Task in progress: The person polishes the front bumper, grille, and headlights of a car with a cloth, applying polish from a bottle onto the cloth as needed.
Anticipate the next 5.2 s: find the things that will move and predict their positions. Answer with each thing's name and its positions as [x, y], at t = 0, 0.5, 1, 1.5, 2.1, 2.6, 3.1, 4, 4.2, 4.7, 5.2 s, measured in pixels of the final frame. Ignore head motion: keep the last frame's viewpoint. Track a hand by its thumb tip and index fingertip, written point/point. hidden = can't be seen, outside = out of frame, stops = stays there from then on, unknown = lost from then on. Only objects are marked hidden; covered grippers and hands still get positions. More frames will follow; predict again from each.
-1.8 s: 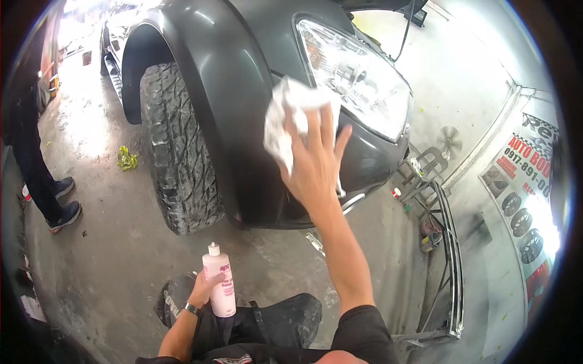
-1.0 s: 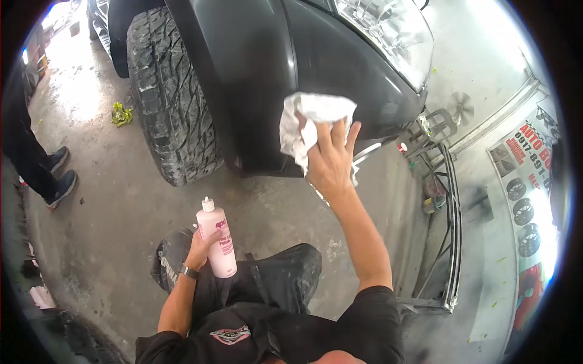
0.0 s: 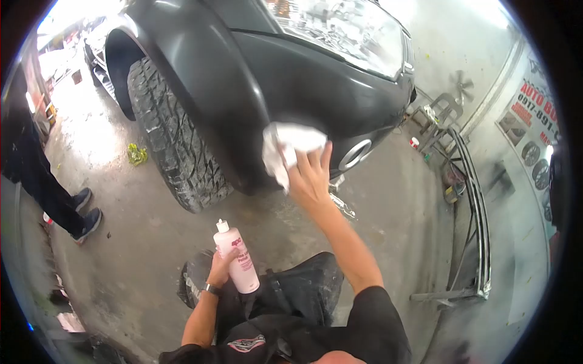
white cloth: [290, 147] [294, 182] [293, 194] [341, 181] [352, 173] [377, 153] [392, 136] [365, 163] [396, 133] [399, 126] [395, 121]
pink polish bottle: [236, 258] [233, 261] [236, 261] [230, 270] [231, 276] [233, 276] [232, 276] [233, 277] [234, 279] [242, 269] [239, 270]
left hand: [236, 252]/[237, 245] [229, 249]/[231, 245] [231, 250]/[234, 247] [224, 259]/[226, 254] [223, 265]/[224, 260] [226, 265]/[227, 260] [227, 266]/[227, 259] [229, 269]/[226, 258] [230, 271]/[228, 261] [238, 261]/[237, 252] [237, 263]/[235, 252]
right hand: [287, 169]/[285, 152] [278, 194]/[296, 176] [266, 201]/[291, 188] [343, 175]/[335, 172] [343, 170]/[351, 167] [362, 155]/[372, 146] [381, 137]/[389, 129] [363, 158]/[364, 158] [388, 129]/[395, 125] [383, 124]/[392, 118] [377, 122]/[383, 110]

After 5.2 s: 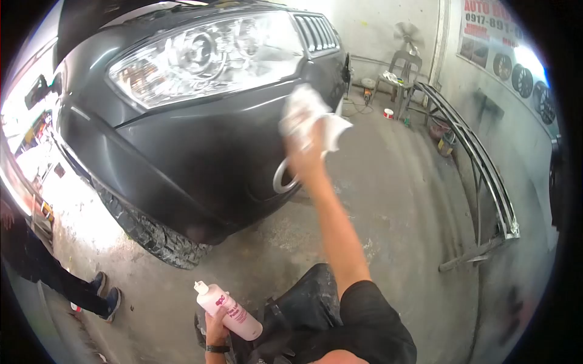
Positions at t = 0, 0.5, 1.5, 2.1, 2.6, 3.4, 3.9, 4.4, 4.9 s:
white cloth: [312, 118] [309, 93] [243, 140] [130, 135] [252, 216] [226, 233] [139, 183] [181, 132] [179, 127]
pink polish bottle: [230, 312] [224, 315] [220, 316] [216, 317] [219, 320] [215, 320] [219, 317] [216, 317] [225, 314]
left hand: [225, 307]/[222, 297] [221, 311]/[216, 300] [221, 314]/[219, 304] [219, 314]/[216, 303] [222, 319]/[218, 307] [219, 319]/[214, 306] [220, 316]/[216, 304] [218, 316]/[215, 304] [224, 312]/[221, 300]
right hand: [290, 130]/[294, 114] [290, 102]/[298, 93] [218, 164]/[224, 132] [132, 165]/[115, 140] [249, 230]/[234, 215] [222, 249]/[217, 242] [148, 215]/[140, 211] [176, 165]/[158, 139] [162, 158]/[157, 127]

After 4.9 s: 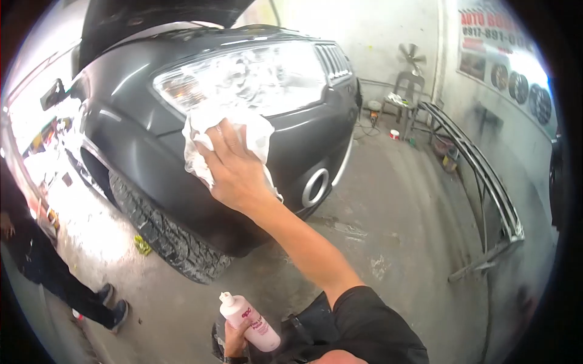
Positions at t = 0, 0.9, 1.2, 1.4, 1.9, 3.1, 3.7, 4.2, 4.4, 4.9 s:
white cloth: [228, 141] [336, 110] [289, 136] [276, 148] [347, 161] [347, 160] [345, 210] [358, 226] [359, 247] [510, 113]
pink polish bottle: [250, 323] [260, 325] [266, 320] [276, 313] [267, 325] [268, 326] [272, 316] [301, 292] [330, 278] [530, 101]
left hand: [250, 321]/[246, 310] [260, 323]/[255, 311] [268, 316]/[262, 305] [277, 311]/[272, 299] [266, 322]/[260, 310] [269, 322]/[263, 311] [273, 315]/[265, 299] [313, 297]/[308, 287] [343, 278]/[330, 261] unknown
right hand: [209, 167]/[208, 139] [320, 115]/[325, 102] [248, 150]/[263, 121] [256, 159]/[250, 149] [338, 160]/[345, 150] [337, 167]/[342, 152] [370, 199]/[353, 191] [382, 212]/[359, 210] [381, 227]/[351, 236] [506, 95]/[467, 95]

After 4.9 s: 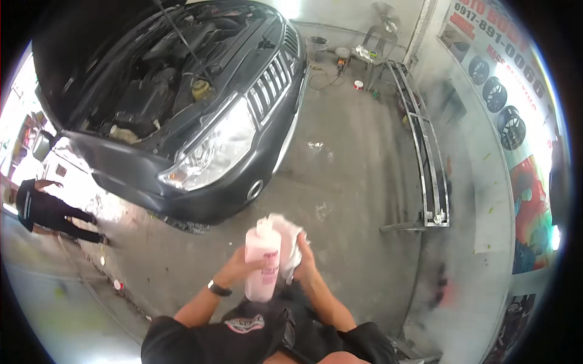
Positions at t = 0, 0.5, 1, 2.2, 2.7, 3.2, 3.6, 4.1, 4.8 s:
white cloth: [287, 244] [281, 229] [240, 222] [283, 139] [294, 124] [288, 137] [291, 112] [278, 119] [264, 147]
pink polish bottle: [262, 261] [223, 247] [185, 219] [235, 182] [230, 186] [224, 186] [223, 196] [226, 192] [227, 184]
left hand: [267, 264]/[268, 247] [244, 256]/[229, 232] [196, 233]/[186, 211] [243, 183]/[228, 176] [237, 187]/[220, 179] [232, 186]/[217, 180] [230, 195]/[212, 191] [235, 191]/[217, 187] [234, 185]/[221, 178]
right hand: [302, 231]/[278, 228] [294, 215]/[276, 210] [251, 202]/[235, 202] [277, 137]/[283, 137] [291, 119]/[291, 122] [284, 133]/[287, 135] [284, 113]/[289, 110] [268, 131]/[275, 117] [259, 161]/[259, 142]

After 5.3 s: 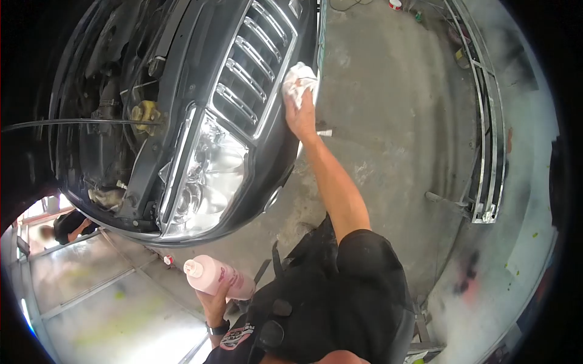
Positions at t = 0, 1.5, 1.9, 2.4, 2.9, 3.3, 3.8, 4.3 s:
white cloth: [300, 85] [301, 96] [300, 62] [307, 47] [282, 146] [322, 225] [365, 207] [415, 144]
pink polish bottle: [219, 278] [219, 285] [221, 272] [228, 255] [233, 270] [240, 309] [248, 312] [305, 268]
left hand: [226, 282]/[206, 266] [227, 287]/[205, 273] [228, 275]/[204, 260] [236, 257]/[210, 243] [243, 273]/[220, 256] [249, 311]/[233, 297] [260, 314]/[239, 301] [321, 267]/[297, 252]
right hand: [288, 99]/[298, 82] [286, 105]/[297, 94] [282, 66]/[298, 60] [292, 47]/[307, 48] [266, 159]/[279, 143] [335, 210]/[313, 206] [397, 190]/[362, 174] [430, 122]/[411, 119]

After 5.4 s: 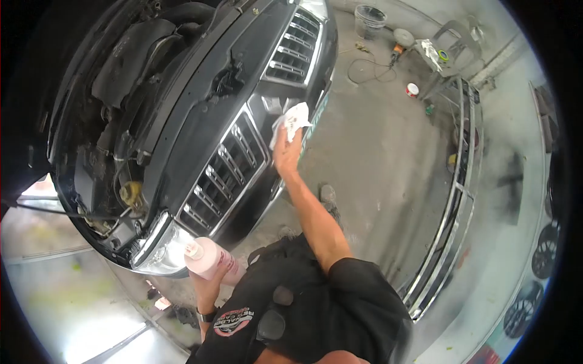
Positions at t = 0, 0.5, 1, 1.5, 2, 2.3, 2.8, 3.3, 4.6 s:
white cloth: [292, 122] [274, 92] [261, 99] [262, 117] [305, 94] [294, 130] [293, 118] [299, 103] [271, 104]
pink polish bottle: [214, 261] [228, 221] [223, 231] [223, 240] [225, 250] [226, 246] [227, 240] [231, 237] [225, 239]
left hand: [225, 266]/[207, 251] [240, 226]/[216, 209] [233, 235]/[212, 218] [235, 243]/[210, 226] [234, 252]/[210, 238] [235, 249]/[209, 233] [236, 245]/[211, 227] [240, 243]/[215, 226] [237, 244]/[217, 229]
right hand: [284, 127]/[292, 119] [260, 106]/[274, 89] [249, 118]/[256, 96] [252, 139]/[258, 111] [297, 94]/[308, 86] [284, 138]/[295, 124] [283, 127]/[292, 112] [286, 115]/[299, 99] [258, 121]/[268, 97]

